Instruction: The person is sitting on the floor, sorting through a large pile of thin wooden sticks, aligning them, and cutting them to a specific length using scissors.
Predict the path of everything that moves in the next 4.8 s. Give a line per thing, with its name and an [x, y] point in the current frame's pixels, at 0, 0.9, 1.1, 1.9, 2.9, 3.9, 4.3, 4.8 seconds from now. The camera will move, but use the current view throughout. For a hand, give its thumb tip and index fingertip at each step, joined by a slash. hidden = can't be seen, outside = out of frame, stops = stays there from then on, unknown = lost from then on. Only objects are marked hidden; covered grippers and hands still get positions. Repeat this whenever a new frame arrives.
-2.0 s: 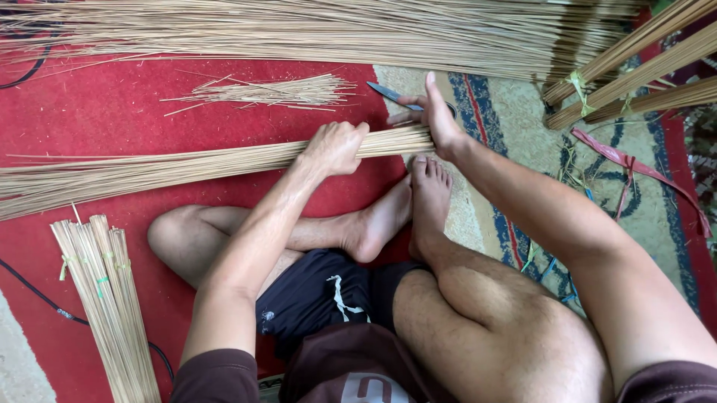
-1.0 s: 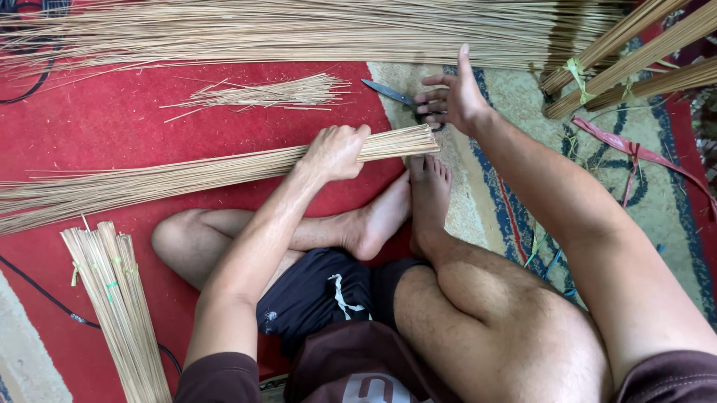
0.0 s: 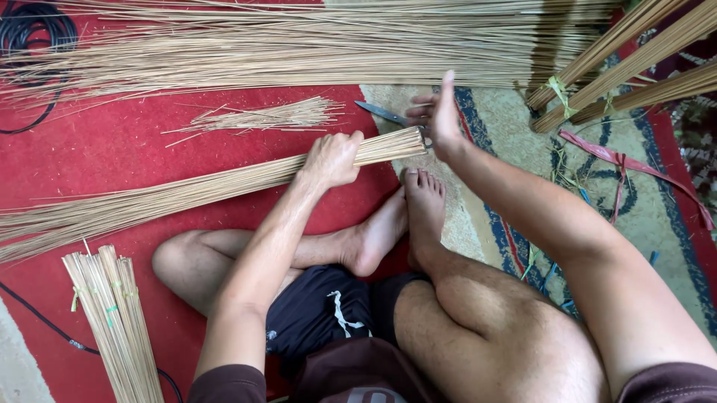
long untied bundle of thin sticks: [213, 188] [215, 184] [214, 185] [214, 184] [198, 173] [206, 176] [201, 194] [207, 192]
left hand: [344, 157]/[348, 148] [354, 165]/[356, 149] [355, 167]/[357, 152] [349, 150]/[354, 140] [344, 178]/[350, 162] [342, 176]/[352, 151] [344, 177]/[345, 163] [341, 164]/[346, 154]
right hand: [455, 78]/[410, 101] [459, 65]/[417, 95] [443, 69]/[400, 102] [402, 107]/[401, 81] [391, 182]/[388, 176] [400, 180]/[395, 170] [388, 163]/[387, 149] [425, 78]/[387, 106]

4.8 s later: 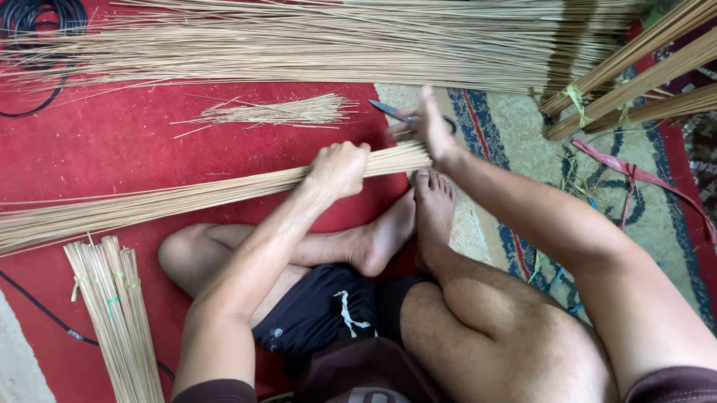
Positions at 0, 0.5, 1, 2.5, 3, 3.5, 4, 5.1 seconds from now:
left hand: [348, 171]/[353, 161] [348, 169]/[353, 162] [343, 170]/[350, 162] [349, 190]/[354, 171] [350, 195]/[354, 170] stops
right hand: [435, 89]/[396, 114] [442, 85]/[406, 107] [459, 71]/[422, 86] [396, 190]/[392, 172] [403, 187]/[390, 164] [399, 157]/[404, 143] [421, 150]/[415, 147] [428, 155]/[431, 156]

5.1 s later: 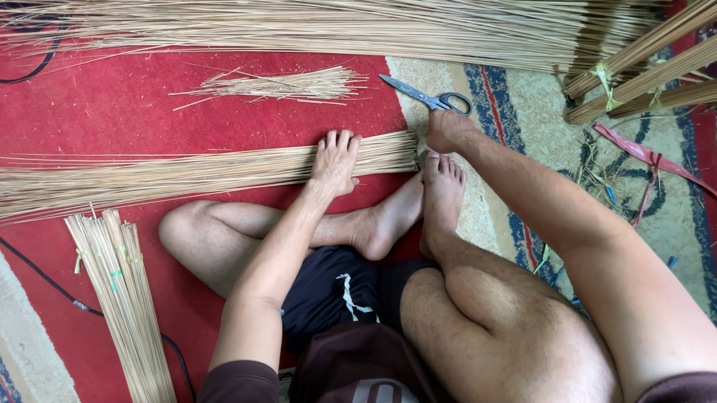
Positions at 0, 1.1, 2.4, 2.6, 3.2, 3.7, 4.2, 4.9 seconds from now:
single long thin wooden stick: hidden hidden hidden hidden [348, 90] [328, 136] [301, 145] [196, 157]
left hand: [355, 181]/[356, 138] [356, 181]/[357, 139] [381, 170]/[360, 130] [380, 170]/[360, 132] [379, 131]/[380, 114] [360, 135]/[363, 130] [371, 139]/[369, 133] [347, 143]/[348, 136]
right hand: [434, 140]/[437, 140] [426, 141]/[424, 143] [424, 99]/[427, 89] [422, 101]/[426, 87] [413, 94]/[411, 98] [410, 128]/[413, 125] [406, 132]/[407, 130] [418, 139]/[418, 135]

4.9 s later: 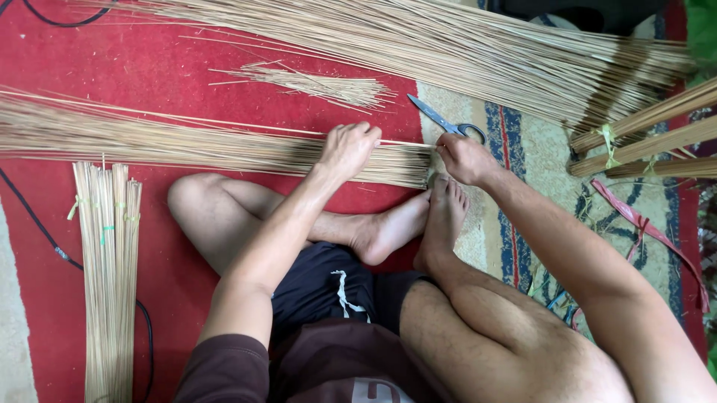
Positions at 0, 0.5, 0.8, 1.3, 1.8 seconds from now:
left hand: [371, 143]/[373, 136] [355, 147]/[358, 145] [357, 147]/[360, 143] [355, 150]/[354, 146] [347, 154]/[351, 145]

